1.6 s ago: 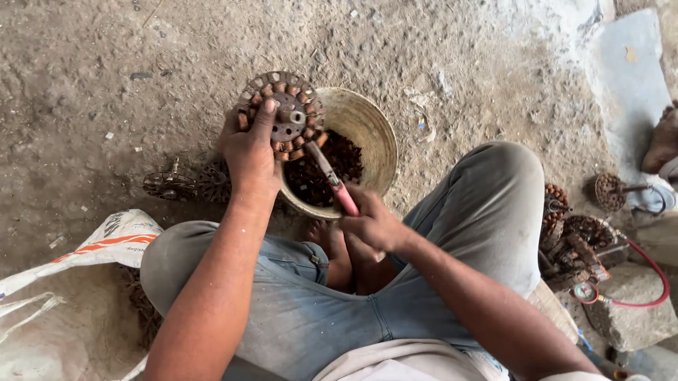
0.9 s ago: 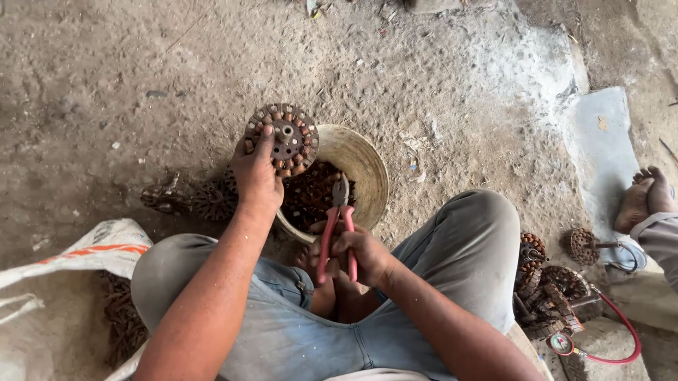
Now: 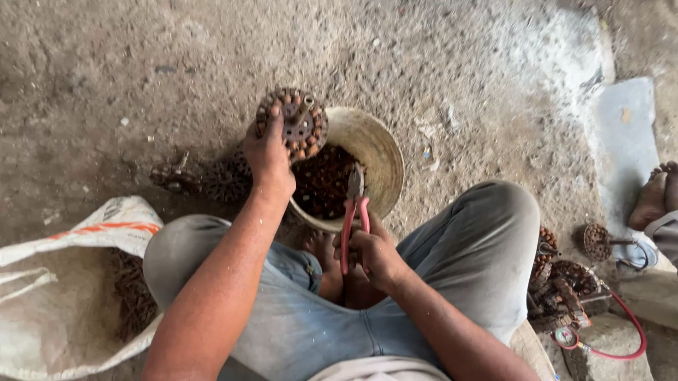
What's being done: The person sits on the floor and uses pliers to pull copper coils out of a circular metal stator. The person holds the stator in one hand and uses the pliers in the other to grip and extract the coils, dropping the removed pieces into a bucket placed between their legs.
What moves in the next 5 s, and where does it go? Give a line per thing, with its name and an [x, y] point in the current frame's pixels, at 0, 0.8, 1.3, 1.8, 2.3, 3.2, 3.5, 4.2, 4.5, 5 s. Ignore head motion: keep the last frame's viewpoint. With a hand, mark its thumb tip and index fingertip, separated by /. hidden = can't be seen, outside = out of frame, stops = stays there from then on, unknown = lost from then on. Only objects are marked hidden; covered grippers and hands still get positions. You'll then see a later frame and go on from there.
round metal stator with copper coils and shaft: [292, 124] [297, 122] [299, 121] [301, 123] [317, 125] [322, 130] [323, 121] [309, 116] stops
red-handled pliers: [356, 203] [349, 202] [340, 202] [338, 202] [345, 199] [343, 212] [348, 212] [343, 201] stops
left hand: [276, 113]/[280, 112] [277, 110]/[280, 110] [280, 111]/[282, 115] [288, 112]/[288, 113] [313, 122]/[304, 119] [311, 120]/[310, 114] [301, 120]/[313, 114] [295, 116]/[298, 113] [306, 122]/[301, 117] [307, 121]/[300, 115]
right hand: [352, 241]/[349, 207] [352, 242]/[336, 209] [345, 251]/[330, 208] [343, 247]/[335, 205] [337, 232]/[342, 228] [344, 264]/[337, 259] [363, 266]/[355, 265] [350, 250]/[329, 228] [344, 248]/[333, 209] [346, 241]/[339, 205]

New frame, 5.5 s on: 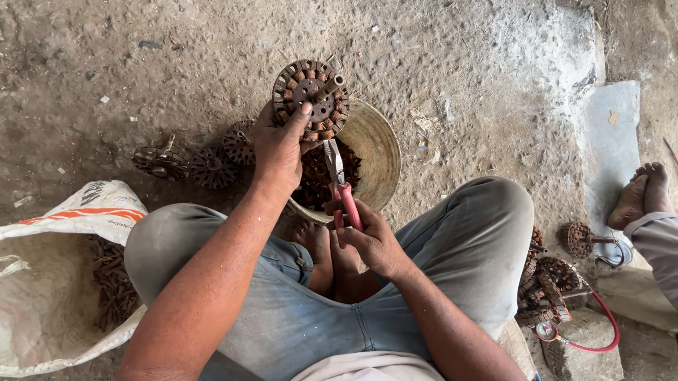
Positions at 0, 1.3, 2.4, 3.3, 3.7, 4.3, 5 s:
round metal stator with copper coils and shaft: [310, 101] [316, 98] [323, 102] [309, 111] [289, 119] [276, 102] [293, 91]
red-handled pliers: [340, 188] [343, 187] [348, 185] [349, 179] [322, 186] [304, 184] [348, 192]
left hand: [308, 105]/[302, 99] [315, 108]/[307, 98] [325, 114]/[315, 106] [312, 118]/[302, 117] [291, 119]/[293, 104] [264, 110]/[265, 89] [294, 121]/[282, 86]
right hand: [339, 232]/[332, 203] [346, 229]/[339, 200] [350, 217]/[343, 195] [349, 193]/[363, 171] [328, 202]/[326, 189] [306, 223]/[295, 214] [339, 214]/[333, 216]

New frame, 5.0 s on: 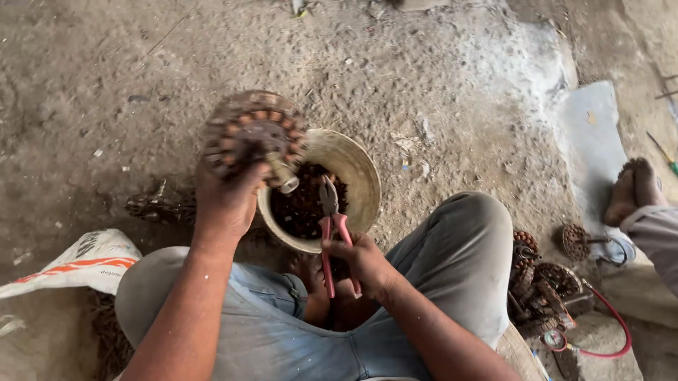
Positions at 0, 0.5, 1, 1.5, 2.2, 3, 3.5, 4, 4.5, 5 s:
round metal stator with copper coils and shaft: [257, 138] [271, 143] [267, 139] [285, 143] [270, 149] [284, 166] [291, 162] [278, 147] [280, 145] [296, 145]
red-handled pliers: [333, 219] [325, 219] [309, 225] [322, 216] [308, 214] [310, 240] [314, 238] [311, 241] [309, 234] [316, 227]
left hand: [262, 165]/[247, 134] [268, 151]/[260, 137] [263, 152]/[254, 137] [285, 157]/[276, 137] [267, 153]/[264, 139] [274, 161]/[274, 155] [279, 158]/[276, 146] [264, 152]/[266, 143] [274, 155]/[270, 150] [290, 159]/[287, 148]
right hand: [327, 242]/[322, 245] [326, 254]/[308, 236] [310, 263]/[306, 239] [320, 246]/[318, 229] [309, 249]/[315, 225] [313, 284]/[305, 260] [322, 293]/[297, 274] [317, 288]/[285, 265] [312, 286]/[289, 260] [319, 272]/[311, 260]

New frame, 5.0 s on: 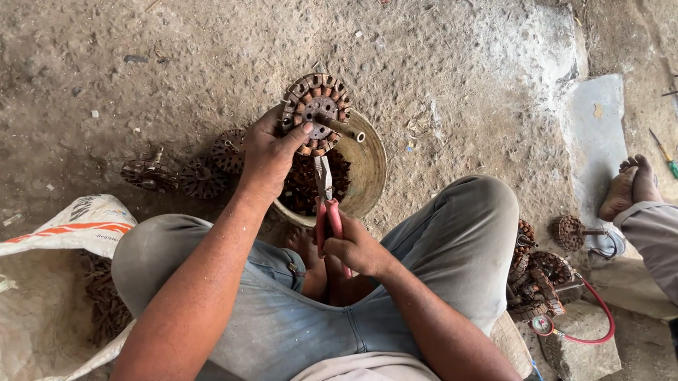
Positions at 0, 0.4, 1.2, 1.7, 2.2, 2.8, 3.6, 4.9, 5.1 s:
round metal stator with copper coils and shaft: [317, 113] [316, 115] [294, 131] [279, 133] [286, 138] [284, 134] [267, 128] [260, 129] [268, 130]
red-handled pliers: [326, 201] [336, 197] [332, 217] [324, 203] [318, 225] [316, 209] [352, 196] [309, 218] [352, 179]
small copper coil piece: hidden hidden hidden hidden hidden [302, 166] [339, 144] hidden hidden
left hand: [310, 127]/[308, 115] [313, 129]/[313, 117] [266, 146]/[303, 68] [289, 116]/[273, 94] [257, 118]/[299, 79] [287, 134]/[279, 73] [215, 108]/[269, 67] [227, 103]/[261, 79] [236, 107]/[267, 83]
right hand: [326, 246]/[318, 233] [335, 239]/[332, 224] [338, 271]/[325, 251] [328, 238]/[330, 217] [337, 280]/[317, 257] [326, 248]/[316, 207] [350, 243]/[326, 222] [321, 259]/[294, 232] [346, 235]/[319, 202]

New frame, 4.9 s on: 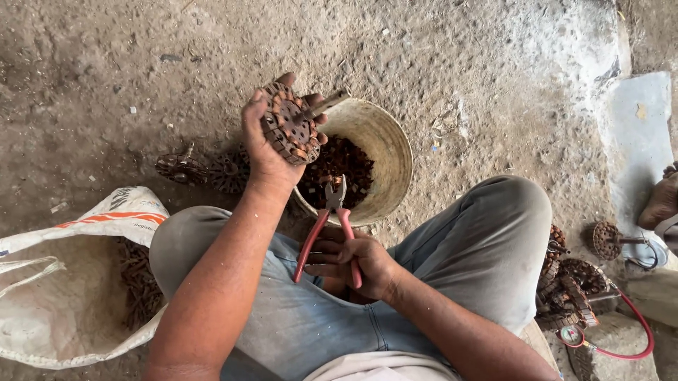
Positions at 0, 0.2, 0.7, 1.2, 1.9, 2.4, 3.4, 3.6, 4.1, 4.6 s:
round metal stator with copper coils and shaft: [290, 124] [298, 125] [301, 127] [321, 94] [311, 124] [293, 116] [301, 146] [296, 154] [303, 162] [320, 168]
red-handled pliers: [334, 214] [378, 176] [351, 195] [486, 100] [438, 152] [416, 147] [494, 256] [356, 258] [336, 245] [342, 247]
left hand: [262, 98]/[293, 75] [270, 102]/[299, 79] [276, 98]/[302, 82] [296, 63]/[323, 65] [297, 72]/[317, 78] [273, 80]/[299, 80] [266, 120]/[295, 96] [262, 135]/[289, 104] [275, 149]/[292, 105] [315, 177]/[322, 118]
right hand: [345, 254]/[318, 227] [371, 231]/[344, 197] [356, 228]/[349, 206] [488, 122]/[487, 116] [468, 90]/[470, 89] [421, 147]/[428, 125] [458, 267]/[448, 256] [367, 312]/[342, 288] [348, 287]/[328, 280] [360, 280]/[335, 262]

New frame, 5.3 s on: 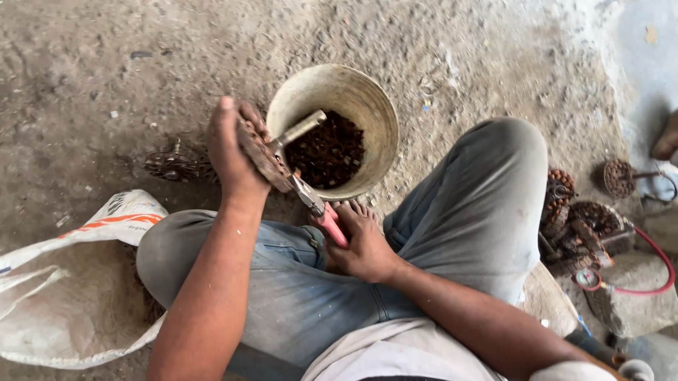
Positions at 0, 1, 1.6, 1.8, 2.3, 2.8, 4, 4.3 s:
round metal stator with copper coils and shaft: [265, 156] [241, 160] [232, 156] [236, 151] [237, 149] [282, 165] [232, 166] [235, 167]
red-handled pliers: [323, 214] [309, 240] [337, 201] [337, 197] [333, 194] [350, 184] [308, 219] [310, 219]
small copper coil piece: hidden [278, 196] [326, 155] [332, 156] hidden hidden hidden hidden
left hand: [224, 103]/[251, 123] [186, 116]/[231, 124] [168, 106]/[224, 120] [169, 106]/[222, 118] [185, 103]/[237, 119] [236, 119]/[283, 140] [156, 116]/[231, 127] [170, 118]/[234, 130]
right hand: [330, 247]/[323, 222] [315, 281]/[301, 276] [335, 241]/[313, 221] [338, 235]/[306, 215] [328, 238]/[308, 217] [329, 214]/[324, 206] [327, 256]/[317, 239] [327, 254]/[318, 237]

